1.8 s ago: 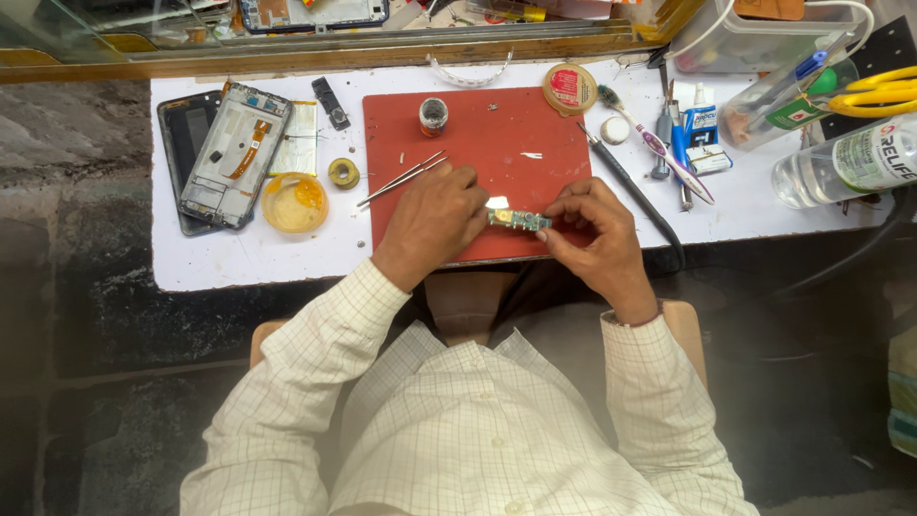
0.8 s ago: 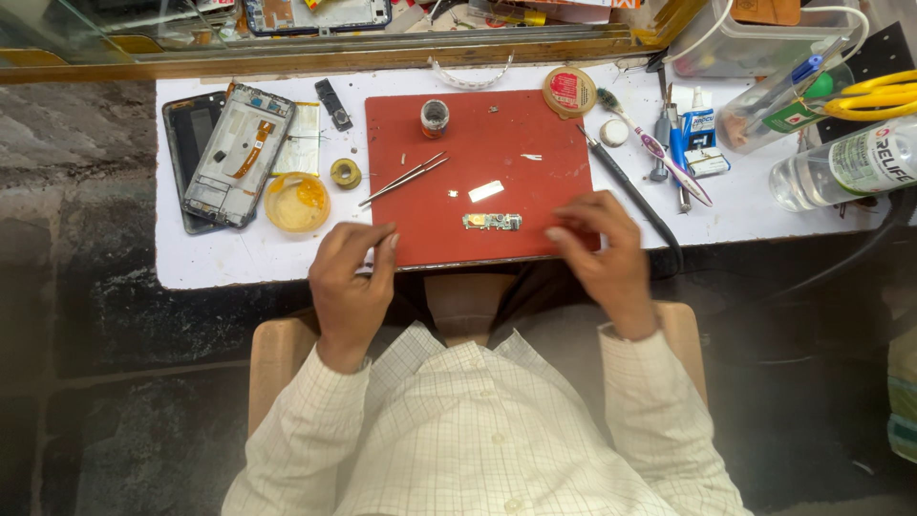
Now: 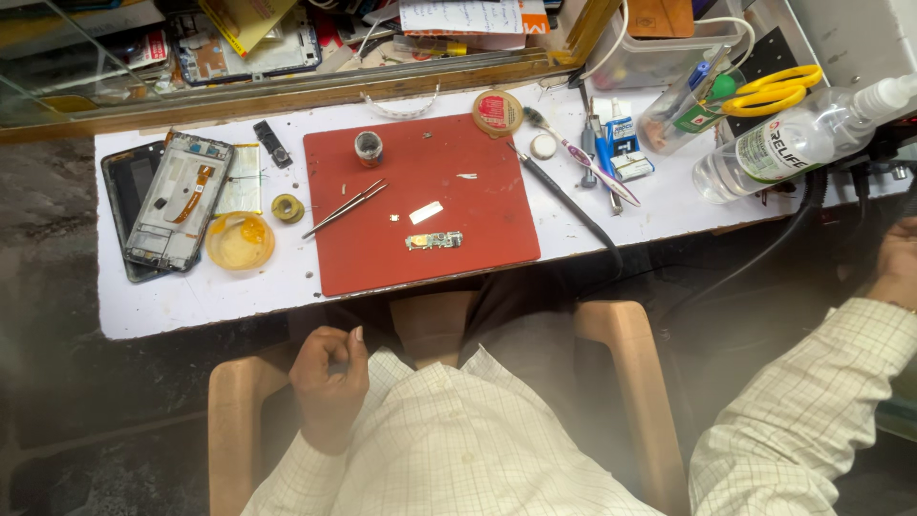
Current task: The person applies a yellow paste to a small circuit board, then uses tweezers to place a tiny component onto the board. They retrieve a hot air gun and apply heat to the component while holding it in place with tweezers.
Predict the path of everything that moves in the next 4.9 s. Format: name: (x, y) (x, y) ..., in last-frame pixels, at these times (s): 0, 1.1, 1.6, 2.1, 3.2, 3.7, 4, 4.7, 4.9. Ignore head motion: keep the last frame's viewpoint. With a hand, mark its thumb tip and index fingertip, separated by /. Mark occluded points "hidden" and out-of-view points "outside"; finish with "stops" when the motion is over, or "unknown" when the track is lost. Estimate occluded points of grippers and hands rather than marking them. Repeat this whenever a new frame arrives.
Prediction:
black hot air gun: hidden hidden hidden (657, 240) hidden (164, 301) (284, 306) (268, 344) (218, 383)
left hand: (359, 331)/(343, 352) (377, 352)/(358, 371) (383, 352)/(364, 375) (483, 367)/(474, 374) unknown
right hand: (902, 209)/(902, 208) (911, 158)/(916, 153) unknown

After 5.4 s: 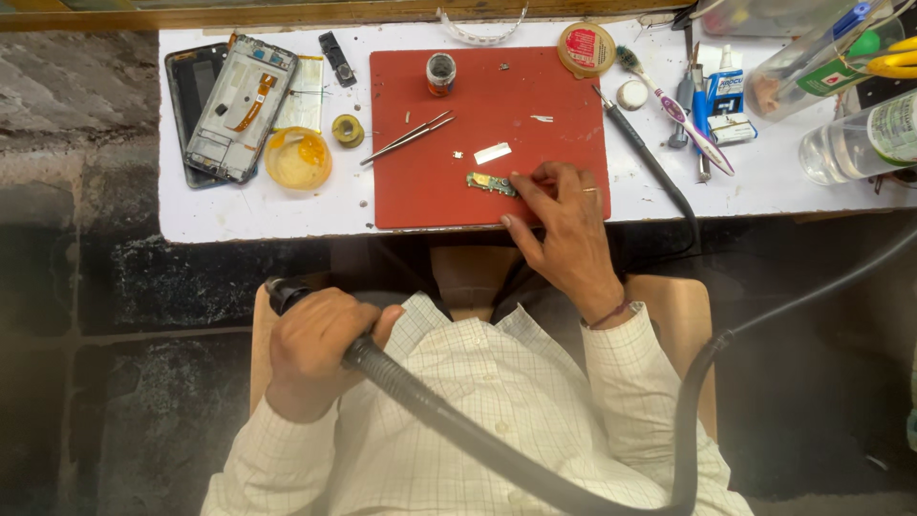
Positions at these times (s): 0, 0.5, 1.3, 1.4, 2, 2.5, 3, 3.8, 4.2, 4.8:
small green circuit board: (491, 183) (504, 222) (522, 248) (513, 253) (509, 248) (522, 262) (631, 200) (683, 171) (609, 224) (507, 231)
black hot air gun: (308, 315) (369, 267) (357, 256) (358, 256) (359, 258) (355, 254) (360, 251) (369, 256) stops
left hand: (395, 307)/(370, 323) (436, 244)/(432, 227) (437, 230)/(425, 220) (434, 230)/(424, 220) (441, 237)/(429, 226) (433, 244)/(430, 220) (429, 253)/(435, 223) (448, 237)/(449, 214) (459, 216)/(448, 213) (463, 218)/(446, 217)
right hand: (509, 219)/(515, 179) (523, 236)/(531, 226) (530, 280)/(541, 265) (529, 285)/(536, 269) (516, 283)/(522, 268) (533, 279)/(537, 265) (620, 232)/(655, 212) (662, 211)/(694, 188) (603, 254)/(622, 236) (514, 258)/(520, 253)

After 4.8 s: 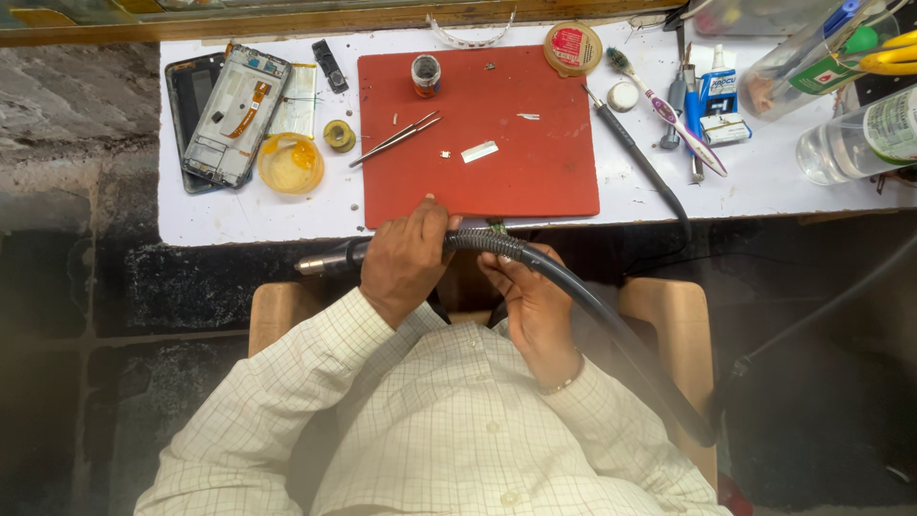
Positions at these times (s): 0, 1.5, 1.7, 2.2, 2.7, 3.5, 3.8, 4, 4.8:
black hot air gun: (362, 254) (357, 315) (362, 287) (393, 301) (385, 280) (385, 275) (385, 274) (385, 274) (323, 304)
left hand: (456, 218)/(438, 217) (454, 302)/(432, 311) (443, 265)/(430, 250) (466, 303)/(488, 261) (478, 315)/(506, 257) (478, 315)/(503, 259) (477, 314)/(502, 260) (476, 313)/(501, 260) (459, 350)/(416, 317)
right hand: (508, 257)/(514, 252) (521, 247)/(522, 237) (528, 240)/(535, 241) (514, 98)/(508, 72) (497, 85)/(486, 56) (497, 94)/(486, 62) (497, 93)/(485, 62) (497, 92)/(485, 62) (522, 95)/(521, 64)

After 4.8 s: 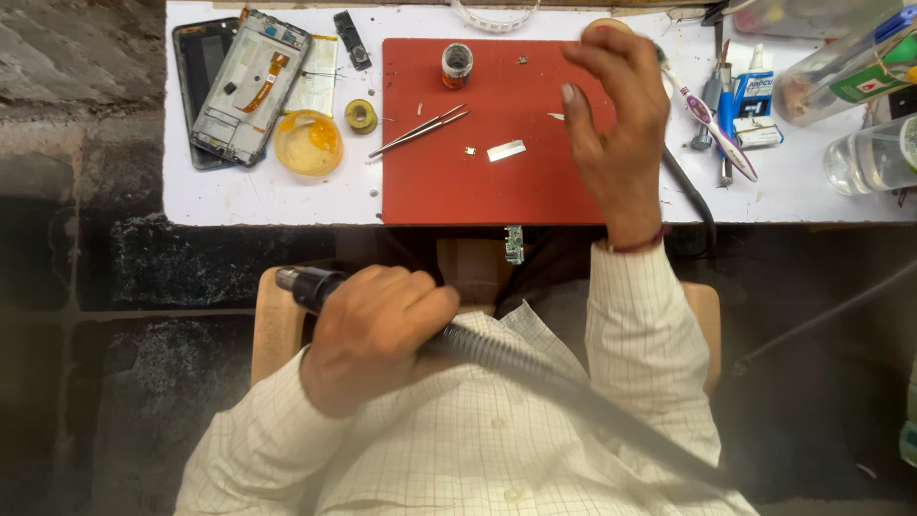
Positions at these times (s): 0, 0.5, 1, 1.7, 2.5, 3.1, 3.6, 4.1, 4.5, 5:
black hot air gun: (344, 301) (352, 375) (603, 337) (584, 232) (401, 321) (427, 312) (462, 312) (401, 276) (375, 273) (411, 258)
black soldering iron: (673, 169) (673, 169) (673, 169) (673, 169) (673, 169) (760, 320) (814, 299) outside hidden hidden
left hand: (485, 356)/(442, 319) (490, 450)/(444, 402) (565, 439)/(544, 364) (631, 293)/(608, 224) (411, 425)/(414, 324) (458, 374)/(413, 343) (438, 465)/(392, 352) (401, 334)/(350, 335) (341, 317)/(344, 308) (367, 314)/(353, 312)
right hand: (563, 89)/(566, 56) (432, 355)/(412, 315) (564, 351)/(588, 305) (532, 283)/(542, 229) (662, 185)/(682, 162) (732, 311)/(742, 299) (793, 296)/(800, 283) outside outside unknown

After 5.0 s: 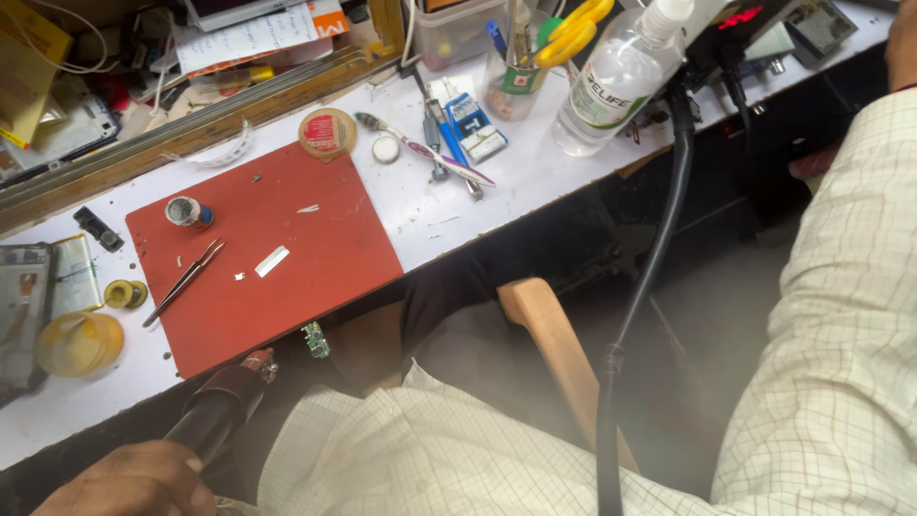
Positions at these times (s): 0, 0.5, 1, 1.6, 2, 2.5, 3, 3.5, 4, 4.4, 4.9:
black hot air gun: (201, 427) (159, 434) (138, 466) (97, 448) (320, 286) (412, 324) (404, 319) (409, 328) (462, 313) (426, 304) (400, 310)
metal tweezers: (185, 281) (185, 281) (185, 281) (185, 281) (185, 281) (185, 281) (185, 281) (185, 281) (189, 298) (174, 300) (176, 306)
left hand: (166, 511)/(158, 515) outside outside/(104, 515) outside/(80, 460) (348, 314)/(318, 281) (124, 366)/(118, 363) (210, 326)/(187, 322) (217, 308)/(185, 290) (214, 307)/(201, 298) (197, 315)/(186, 310) (202, 319)/(191, 312)

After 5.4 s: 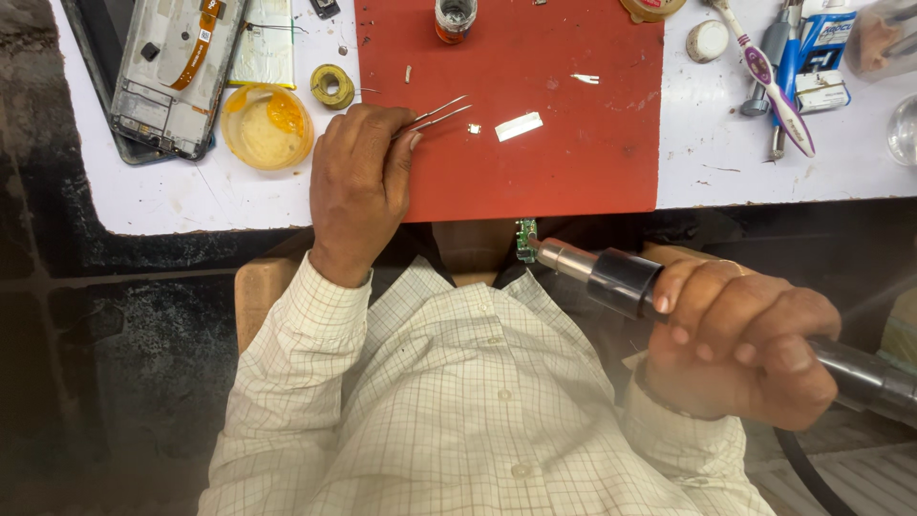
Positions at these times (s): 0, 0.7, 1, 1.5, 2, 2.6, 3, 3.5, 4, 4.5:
black hot air gun: (681, 304) (705, 312) stops
metal tweezers: (423, 122) (438, 149) (439, 155) (439, 160) (439, 157) (438, 152) (437, 152) (438, 153) (441, 153) (458, 185)
tiny silver component: (474, 129) (474, 129) (474, 129) (474, 129) (474, 129) (474, 125) (474, 129) (475, 129) (476, 130) (496, 177)
left hand: (415, 133)/(408, 118) (423, 154)/(414, 146) (428, 162)/(415, 157) (430, 167)/(420, 161) (431, 166)/(420, 158) (424, 162)/(414, 155) (428, 163)/(417, 148) (430, 171)/(431, 145) (430, 168)/(431, 145) (435, 196)/(441, 180)
right hand: (792, 350)/(755, 358) (821, 359)/(777, 365) (824, 363)/(779, 367) (820, 362)/(776, 367) (820, 363)/(775, 368) (816, 361)/(772, 367) (812, 361)/(768, 367) (811, 359)/(770, 366) (813, 362)/(769, 368) (818, 357)/(775, 361)

